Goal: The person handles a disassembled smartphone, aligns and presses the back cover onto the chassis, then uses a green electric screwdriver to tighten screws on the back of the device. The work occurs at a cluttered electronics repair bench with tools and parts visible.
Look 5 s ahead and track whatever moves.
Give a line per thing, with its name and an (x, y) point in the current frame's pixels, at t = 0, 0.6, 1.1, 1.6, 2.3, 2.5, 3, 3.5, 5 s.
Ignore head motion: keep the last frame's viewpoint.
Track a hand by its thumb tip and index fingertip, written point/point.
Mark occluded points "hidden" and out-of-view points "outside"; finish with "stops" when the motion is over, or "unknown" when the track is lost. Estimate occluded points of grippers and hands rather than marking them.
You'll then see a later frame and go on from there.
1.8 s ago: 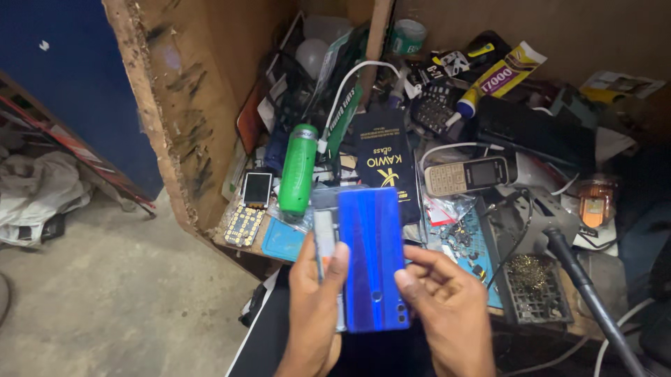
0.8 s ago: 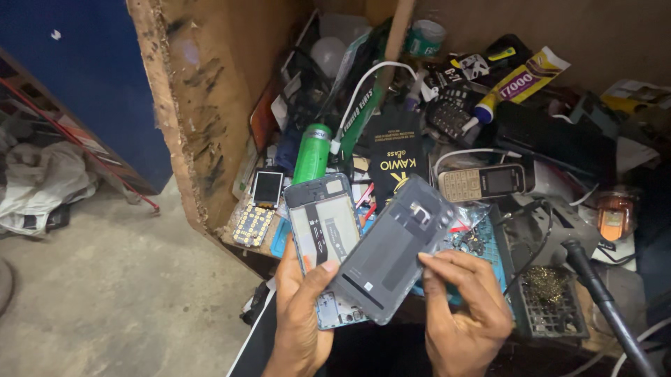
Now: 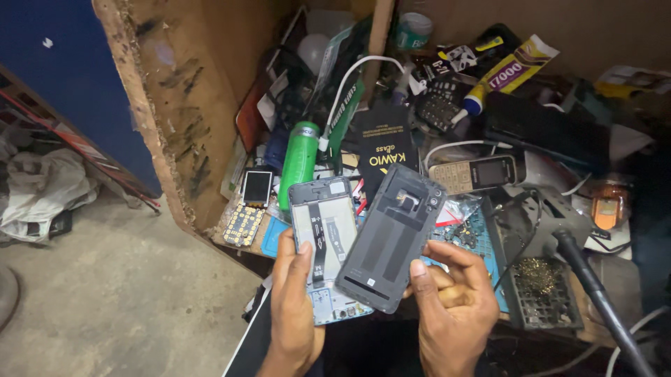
phone back cover, blue outside and dark grey inside: (391, 239) (432, 292) (417, 320) (405, 321) (422, 308) (420, 282) (398, 262) (403, 266) (427, 290)
open smartphone chassis: (329, 248) (354, 247) (369, 207) (387, 196) stops
green electric screwdriver: (299, 164) (299, 164) (299, 164) (299, 164) (299, 164) (299, 164) (298, 161) (297, 187) (417, 345)
left hand: (306, 247)/(317, 222) (357, 260)/(342, 201) (388, 227)/(369, 165) (404, 209)/(395, 175) (387, 247)/(395, 232) (415, 273)/(406, 228) (391, 269)/(375, 244) (386, 267)/(377, 248) (427, 284)/(423, 236)
right hand: (418, 267)/(436, 246) (463, 321)/(474, 301) (450, 346)/(458, 327) (439, 349)/(444, 335) (457, 337)/(463, 318) (455, 302)/(461, 280) (305, 188)/(331, 150) (316, 197)/(350, 155) outside/(463, 338)

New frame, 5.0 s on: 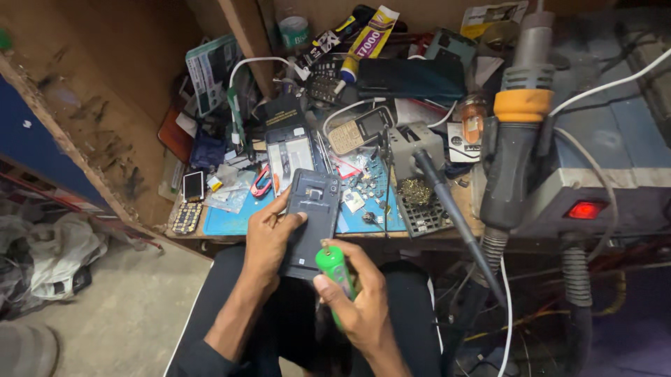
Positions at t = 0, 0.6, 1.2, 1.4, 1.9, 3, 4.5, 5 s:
phone back cover, blue outside and dark grey inside: (310, 225) (313, 219) (307, 212) (301, 211) (282, 208) (288, 182) (255, 158) (260, 161)
green electric screwdriver: (337, 283) (332, 286) (318, 287) (313, 288) (316, 267) (317, 273) (316, 280) (316, 286)
left hand: (303, 218)/(301, 185) (294, 211)/(294, 202) (289, 228)/(282, 207) (278, 227)/(273, 208) (262, 212)/(252, 200) (270, 177)/(266, 168) (220, 156)/(238, 142) (227, 160)/(243, 148)
right hand: (318, 280)/(324, 247) (313, 282)/(314, 249) (301, 279)/(305, 245) (296, 278)/(301, 247) (322, 249)/(315, 220) (314, 253)/(324, 229) (313, 262)/(313, 243) (316, 266)/(309, 254)

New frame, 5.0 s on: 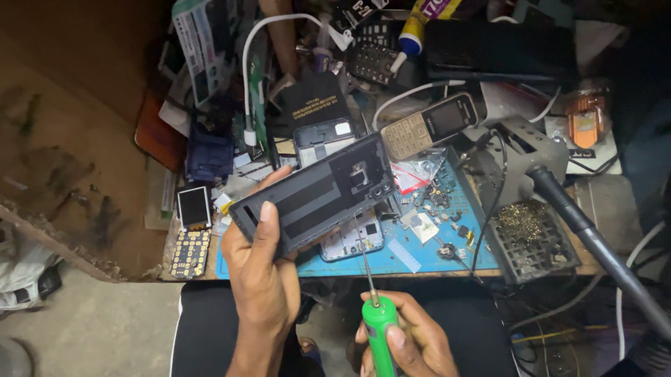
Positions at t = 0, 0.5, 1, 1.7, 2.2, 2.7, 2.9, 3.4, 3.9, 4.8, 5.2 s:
phone back cover, blue outside and dark grey inside: (313, 197) (311, 201) (311, 203) (312, 202) (311, 202) (312, 204) (308, 206) stops
green electric screwdriver: (385, 343) (381, 338) (386, 327) (383, 322) (387, 315) (389, 310) (389, 321) (399, 343) (400, 359) (388, 370) (393, 366)
left hand: (267, 204)/(283, 174) (257, 205)/(282, 175) (258, 206)/(283, 178) (258, 206)/(285, 179) (256, 208)/(280, 181) (255, 207)/(279, 179) (252, 208)/(280, 182) (253, 213)/(280, 183) (256, 214)/(280, 184) (259, 213)/(283, 187) (254, 215)/(280, 187)

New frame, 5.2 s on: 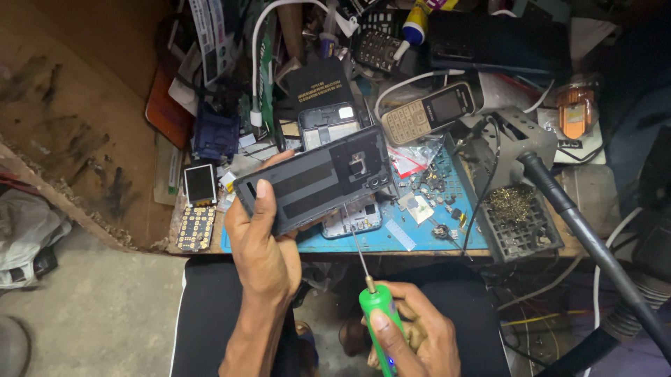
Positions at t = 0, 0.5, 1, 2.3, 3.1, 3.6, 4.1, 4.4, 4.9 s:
green electric screwdriver: (385, 333) (389, 331) (392, 330) (369, 331) (365, 329) stops
right hand: (377, 315)/(373, 284) (380, 313)/(376, 280) (385, 310)/(382, 282) (388, 337)/(356, 272) (378, 362)/(353, 272) (374, 363)/(353, 270) stops

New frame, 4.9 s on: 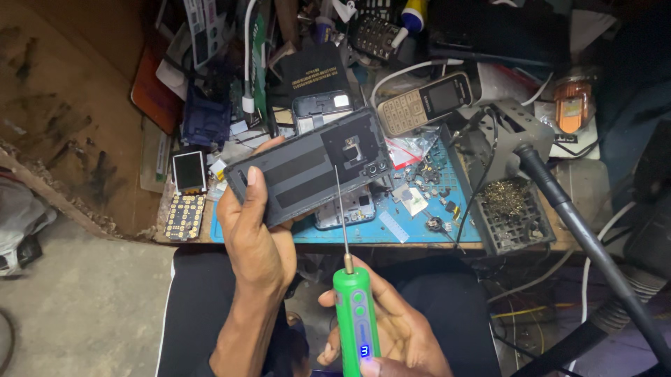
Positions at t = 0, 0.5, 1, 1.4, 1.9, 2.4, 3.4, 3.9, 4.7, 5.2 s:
green electric screwdriver: (356, 323) (354, 323) (361, 323) (375, 323) stops
right hand: (365, 358)/(350, 262) (360, 356)/(348, 263) (381, 337)/(353, 261) (388, 310)/(361, 267) (399, 301)/(360, 286) (388, 299)/(359, 283) (385, 297)/(360, 281) stops

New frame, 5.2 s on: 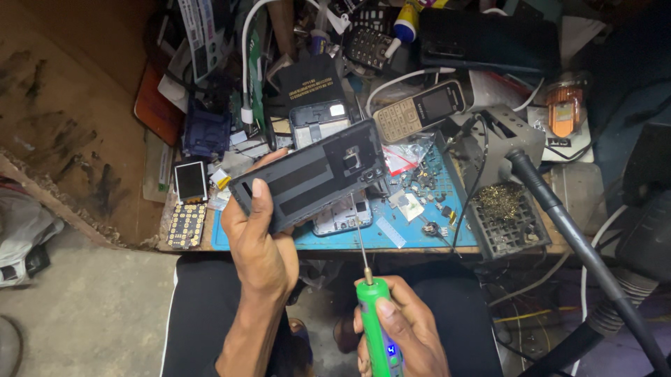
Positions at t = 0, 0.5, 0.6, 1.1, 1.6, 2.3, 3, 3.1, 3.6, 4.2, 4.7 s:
right hand: (385, 301)/(361, 287) (386, 302)/(362, 286) (387, 301)/(364, 284) (389, 301)/(365, 284) (385, 302)/(365, 282) (374, 308)/(359, 285) (372, 309)/(357, 287) (370, 311)/(355, 288) (370, 312)/(357, 287) (373, 307)/(361, 283) (376, 307)/(366, 279)

